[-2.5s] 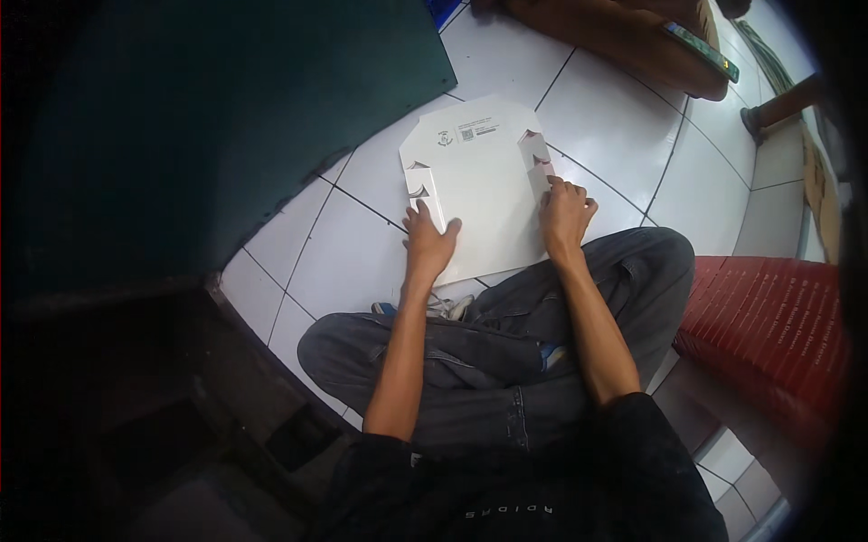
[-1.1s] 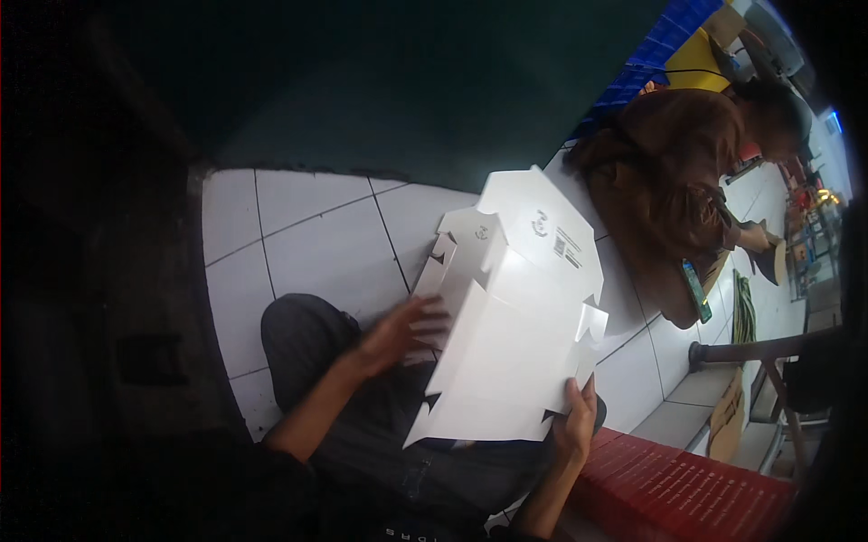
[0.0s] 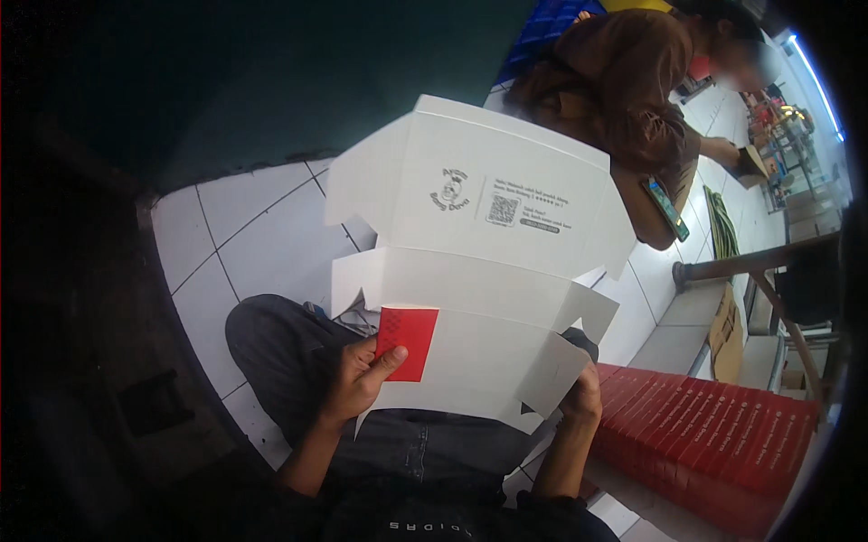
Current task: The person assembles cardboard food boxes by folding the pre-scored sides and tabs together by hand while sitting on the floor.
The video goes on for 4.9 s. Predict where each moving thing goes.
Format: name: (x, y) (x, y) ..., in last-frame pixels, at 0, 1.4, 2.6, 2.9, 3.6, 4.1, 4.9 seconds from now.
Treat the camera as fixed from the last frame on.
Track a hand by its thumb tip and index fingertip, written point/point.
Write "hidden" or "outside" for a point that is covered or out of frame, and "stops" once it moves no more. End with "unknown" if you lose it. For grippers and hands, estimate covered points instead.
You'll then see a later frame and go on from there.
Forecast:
red and white cardboard food box: (475, 301) (450, 299) (438, 239) (450, 248) (429, 228) (403, 235) (419, 231)
left hand: (403, 348)/(416, 346) (385, 307)/(410, 299) (399, 293)/(431, 280) (426, 311)/(443, 316) (400, 250)/(429, 247) (405, 271)/(433, 270) (415, 307)/(419, 268)
right hand: (564, 358)/(542, 343) (531, 362)/(525, 350) (573, 349)/(578, 331) (487, 363)/(494, 348) (485, 366)/(537, 318) (480, 342)/(504, 315) (432, 358)/(454, 318)

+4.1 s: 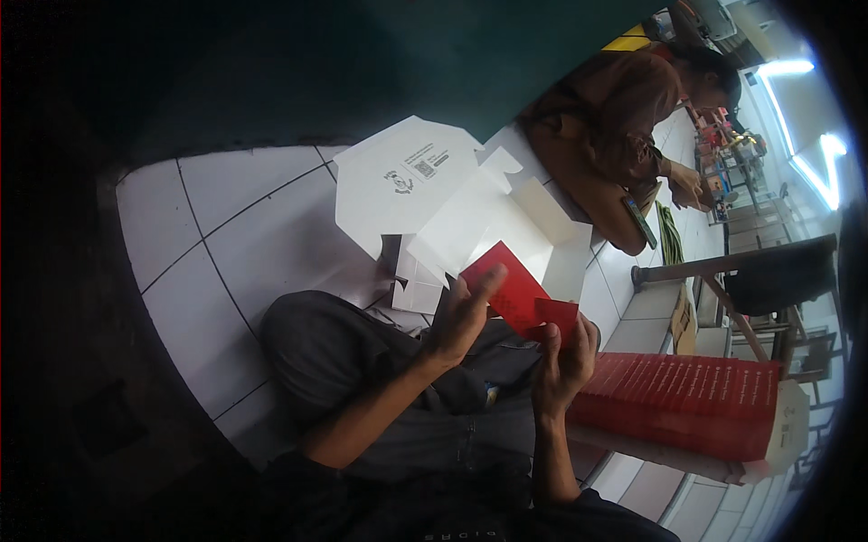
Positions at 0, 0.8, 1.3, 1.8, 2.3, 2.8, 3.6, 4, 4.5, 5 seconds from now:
red and white cardboard food box: (477, 233) (505, 232) (496, 242) (504, 229) (516, 243) (549, 246) (545, 319) (544, 310) (532, 299) (521, 306)
left hand: (489, 268)/(506, 268) (506, 300)/(492, 265) (515, 297)/(501, 269) (523, 307)/(509, 277) (463, 245)/(486, 230) (533, 336)/(529, 269) (480, 264)/(485, 234) (520, 306)/(497, 243) (515, 312)/(484, 237) (494, 305)/(477, 237)
right hand: (547, 329)/(568, 305) (512, 346)/(545, 308) (535, 331)/(556, 309) (519, 337)/(539, 309) (583, 328)/(592, 311) (541, 332)/(555, 269) (520, 292)/(521, 258) (540, 298)/(537, 274) (535, 279)/(534, 271) (525, 279)/(531, 273)

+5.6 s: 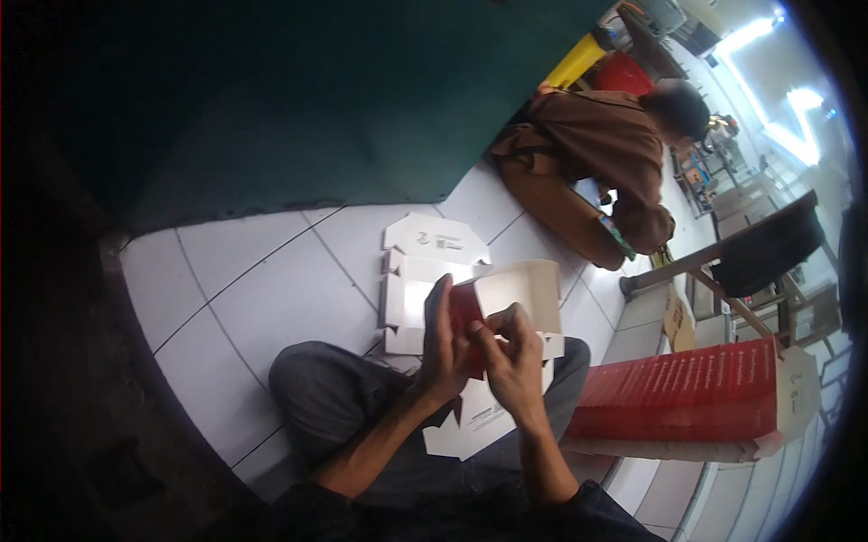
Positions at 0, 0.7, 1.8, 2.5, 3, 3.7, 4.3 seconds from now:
red and white cardboard food box: (499, 332) (522, 308) (505, 291) (521, 294) (510, 293) (547, 290) (530, 293)
left hand: (468, 325)/(446, 282) (458, 339)/(436, 284) (398, 294)/(418, 288) (407, 289)/(423, 279) (443, 313)/(438, 276) (477, 332)/(466, 299) (491, 337)/(467, 304)
right hand: (477, 328)/(484, 331) (482, 347)/(487, 331) (600, 337)/(603, 323) (553, 382)/(559, 357) (525, 377)/(537, 366) (544, 348)/(561, 328) (529, 347)/(539, 327)

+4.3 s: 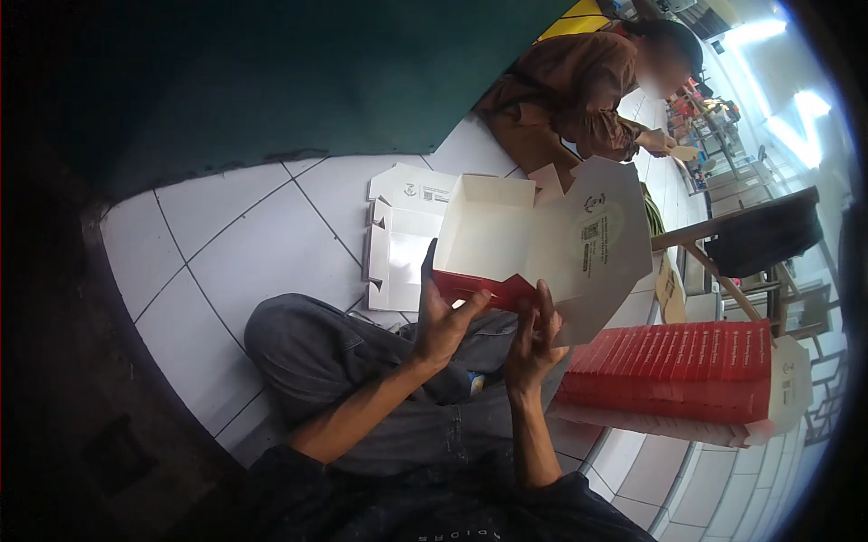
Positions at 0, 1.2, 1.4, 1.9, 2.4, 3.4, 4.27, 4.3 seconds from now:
red and white cardboard food box: (532, 247) (538, 237) (544, 251) (492, 275) (499, 290) (559, 295) (543, 298) (543, 298)
left hand: (489, 290)/(464, 255) (488, 306)/(451, 248) (415, 249)/(449, 245) (409, 245)/(440, 245) (428, 258)/(434, 233) (511, 334)/(510, 282) (506, 329)/(493, 263) (506, 329)/(493, 262)
right hand: (528, 303)/(540, 282) (532, 310)/(532, 294) (537, 336)/(534, 325) (493, 359)/(517, 325) (517, 361)/(520, 351) (540, 319)/(544, 296) (531, 304)/(534, 279) (530, 302)/(533, 278)

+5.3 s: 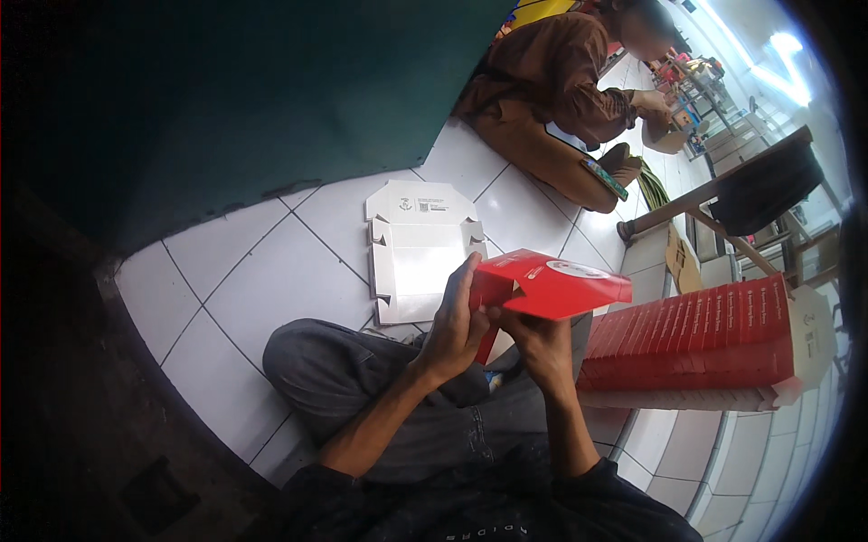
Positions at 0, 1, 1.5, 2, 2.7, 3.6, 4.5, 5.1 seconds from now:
red and white cardboard food box: (526, 291) (513, 285) (516, 254) (447, 256) (481, 290) (699, 482) (720, 482) (720, 482)
left hand: (489, 306)/(473, 256) (452, 283)/(451, 249) (423, 275)/(462, 268) (435, 286)/(457, 273) (425, 267)/(450, 256) (477, 296)/(476, 288) (473, 301)/(469, 290) (477, 304)/(474, 294)
right hand: (499, 312)/(510, 288) (608, 306)/(605, 278) (529, 323)/(544, 302) (457, 361)/(511, 306) (476, 374)/(565, 342) (676, 475)/(677, 492) (756, 425)/(775, 417) (792, 338)/(788, 323)

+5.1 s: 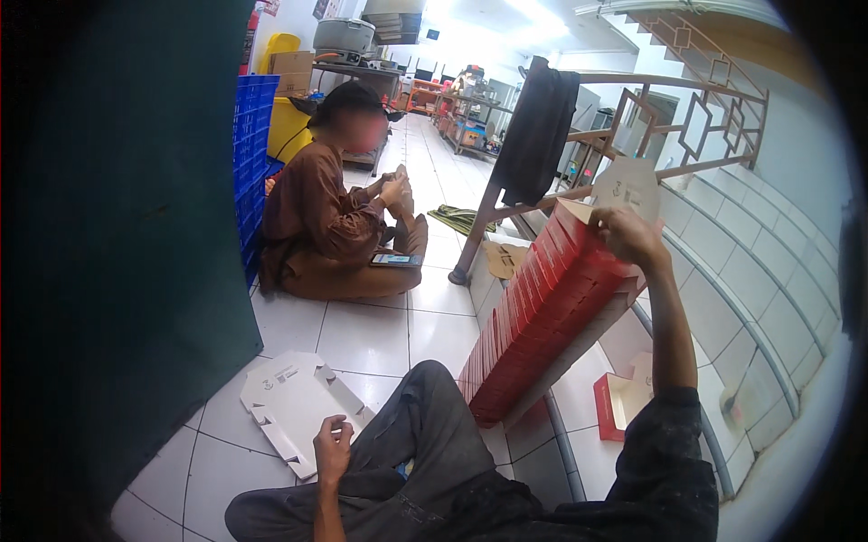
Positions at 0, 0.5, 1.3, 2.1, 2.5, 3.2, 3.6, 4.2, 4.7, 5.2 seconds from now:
red and white cardboard food box: (608, 217) (744, 218) (653, 399) stops
flat white and red cardboard box blank: (304, 411) (304, 411) (304, 411) (306, 411) (305, 410) (320, 386) (343, 435) (355, 430) (323, 396) (300, 389)
left hand: (347, 425)/(343, 420) (347, 423)/(344, 417) (320, 427)/(313, 420) (311, 449)/(286, 452) (312, 449)/(286, 440) (270, 447)/(286, 435) (352, 487)/(352, 472) (353, 480)/(365, 491) (293, 409)/(309, 400) (298, 413)/(301, 406)
right hand: (610, 232)/(596, 227) (767, 277)/(764, 259) (665, 407)/(675, 395) (347, 411)/(346, 389) (346, 408)/(345, 388) (416, 358)/(398, 365) (424, 423)/(414, 417) (412, 414)/(415, 418) (412, 362)/(416, 340) (386, 436)/(384, 431)

